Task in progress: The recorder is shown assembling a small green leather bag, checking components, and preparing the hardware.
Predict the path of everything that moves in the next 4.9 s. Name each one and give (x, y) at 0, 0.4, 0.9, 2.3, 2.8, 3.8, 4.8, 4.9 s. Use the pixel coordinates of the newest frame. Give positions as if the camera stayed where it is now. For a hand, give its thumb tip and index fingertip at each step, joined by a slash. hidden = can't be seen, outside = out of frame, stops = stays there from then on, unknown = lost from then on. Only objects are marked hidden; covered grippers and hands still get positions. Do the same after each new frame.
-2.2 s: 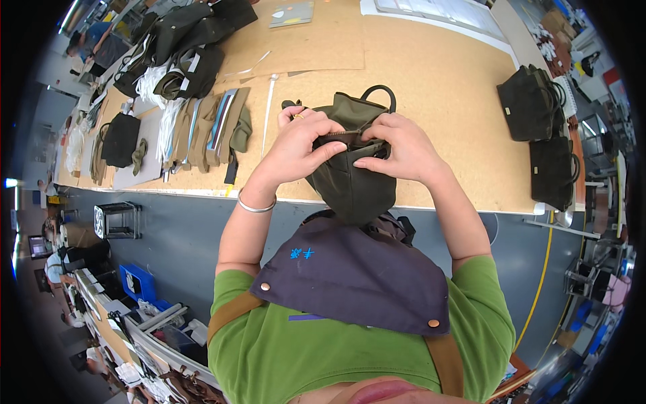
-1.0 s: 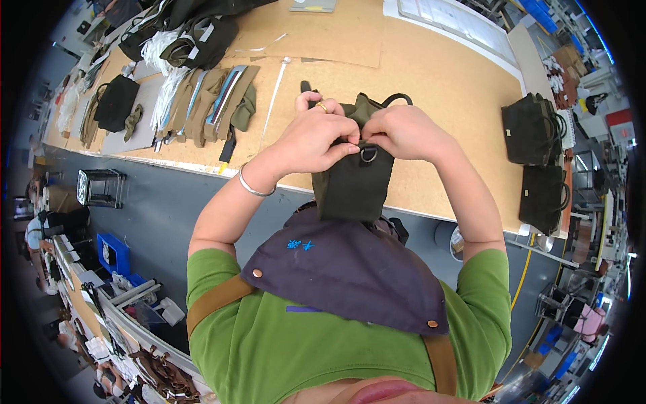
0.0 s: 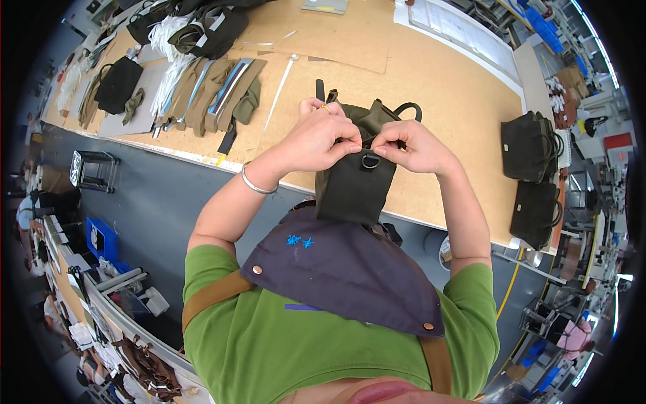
dark green handbag: (355, 172) (354, 168) (361, 168) (511, 194) (521, 218) (523, 211) stops
dark green handbag: hidden hidden hidden outside outside outside (328, 121) (336, 127)
left hand: (352, 151)/(354, 146) (351, 136)/(351, 121) (376, 149)/(375, 136) (367, 181)/(374, 175) (339, 168)/(341, 160) outside (348, 150)/(349, 135) (338, 136)/(338, 126)
right hand: (381, 153)/(376, 151) (385, 155)/(386, 151) (383, 165)/(390, 162) (524, 205)/(531, 195) (538, 220)/(557, 215) (436, 218)/(440, 213) (371, 111)/(363, 107) (395, 112)/(385, 107)

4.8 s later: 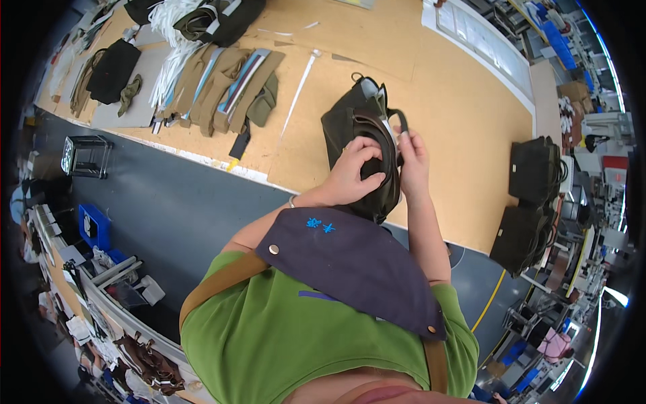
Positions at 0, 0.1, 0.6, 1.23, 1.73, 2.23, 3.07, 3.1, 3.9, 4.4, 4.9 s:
dark green handbag: (361, 141) (372, 153) (381, 162) (381, 156) (384, 157) (376, 165) (380, 176) stops
left hand: (380, 175)/(382, 159) (375, 165)/(376, 154) (306, 125)/(310, 121) (362, 188)/(366, 173) (384, 181)/(380, 172) (382, 185)/(386, 180) (388, 175)/(382, 166) (389, 175)/(383, 165) (393, 173)/(388, 167) stops
right hand: (406, 136)/(396, 128) (431, 142)/(420, 133) (450, 176)/(458, 169) (401, 163)/(401, 155) (398, 184)/(394, 175) (401, 164)/(399, 157) (407, 154)/(402, 155) (407, 154)/(402, 155) (412, 158)/(405, 159) (415, 161)/(404, 164) (415, 163)/(407, 164)

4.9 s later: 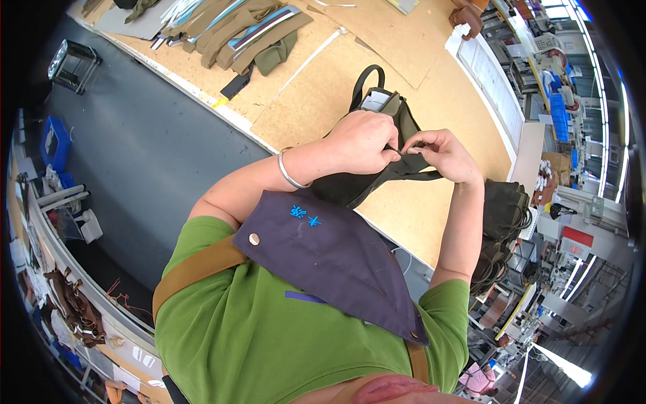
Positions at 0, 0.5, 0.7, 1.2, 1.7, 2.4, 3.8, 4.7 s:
left hand: (392, 157)/(387, 150) (390, 158)/(385, 152) (391, 158)/(385, 152) (390, 159)/(386, 149) (388, 159)/(388, 148) (391, 147)/(389, 135) (391, 137)/(385, 135) (391, 149)/(388, 140)
right hand: (412, 153)/(403, 152) (414, 156)/(404, 154) (415, 156)/(406, 154) (402, 162)/(402, 157) (399, 163)/(398, 155) (406, 133)/(400, 131) (405, 137)/(401, 134) (401, 139)/(402, 139)

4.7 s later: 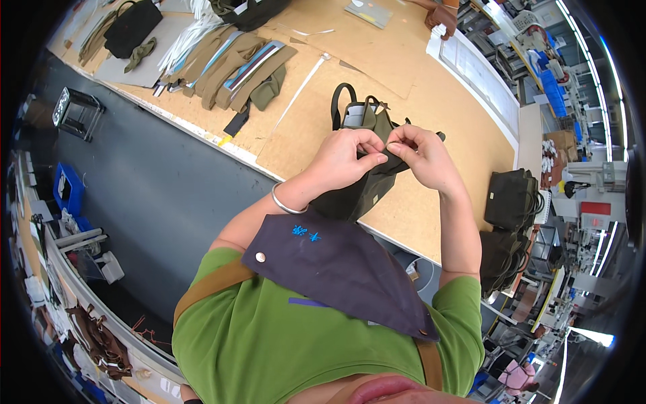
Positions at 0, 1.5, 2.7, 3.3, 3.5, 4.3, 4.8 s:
dark green handbag: (361, 170) (366, 141) (368, 140) (370, 168) stops
left hand: (382, 159)/(378, 151) (343, 170)/(349, 169) (342, 170)/(352, 174) (366, 159)/(365, 148) (368, 159)/(367, 146) stops
right hand: (389, 147)/(391, 147) (398, 183)/(400, 177) (362, 176)/(365, 172) (389, 166)/(383, 160) (389, 166)/(383, 161) (389, 167)/(382, 164) (385, 171)/(381, 166)

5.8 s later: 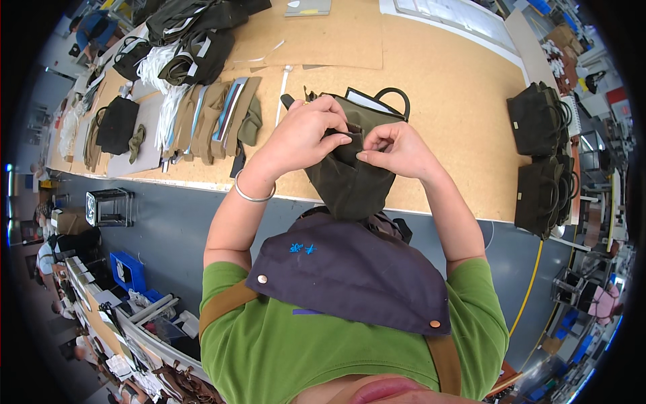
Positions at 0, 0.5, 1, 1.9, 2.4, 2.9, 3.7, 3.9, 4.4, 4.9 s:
left hand: (345, 144)/(340, 137) (348, 143)/(344, 135) (356, 137)/(349, 130) (355, 138)/(344, 134) (354, 139)/(344, 135) (353, 139)/(344, 138) (353, 140)/(352, 137) stops
right hand: (362, 156)/(367, 154) (368, 144)/(364, 140) (369, 145)/(364, 141) (367, 145)/(363, 141) (367, 144)/(363, 142) (366, 146)/(363, 144) (367, 154)/(367, 151) (362, 160)/(369, 158) (360, 159)/(368, 158) (362, 152)/(367, 155)

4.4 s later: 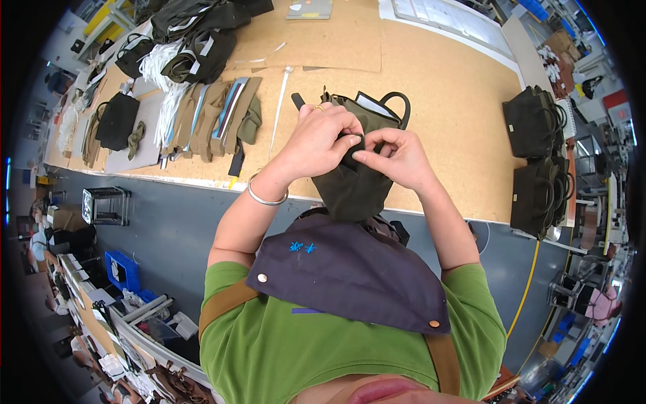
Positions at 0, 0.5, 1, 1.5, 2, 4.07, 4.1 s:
dark green handbag: (354, 164) (353, 163) (352, 164) (348, 174) stops
left hand: (353, 140)/(352, 137) (356, 140)/(354, 136) (358, 142)/(355, 138) (340, 155)/(339, 146) (336, 157)/(330, 150) (348, 151)/(346, 149) (349, 152)/(347, 149)
right hand: (359, 154)/(366, 154) (361, 147)/(365, 151) (375, 169)/(385, 146) (366, 165)/(367, 152) (368, 147)/(366, 143) (359, 159)/(366, 152) (357, 162)/(365, 153)

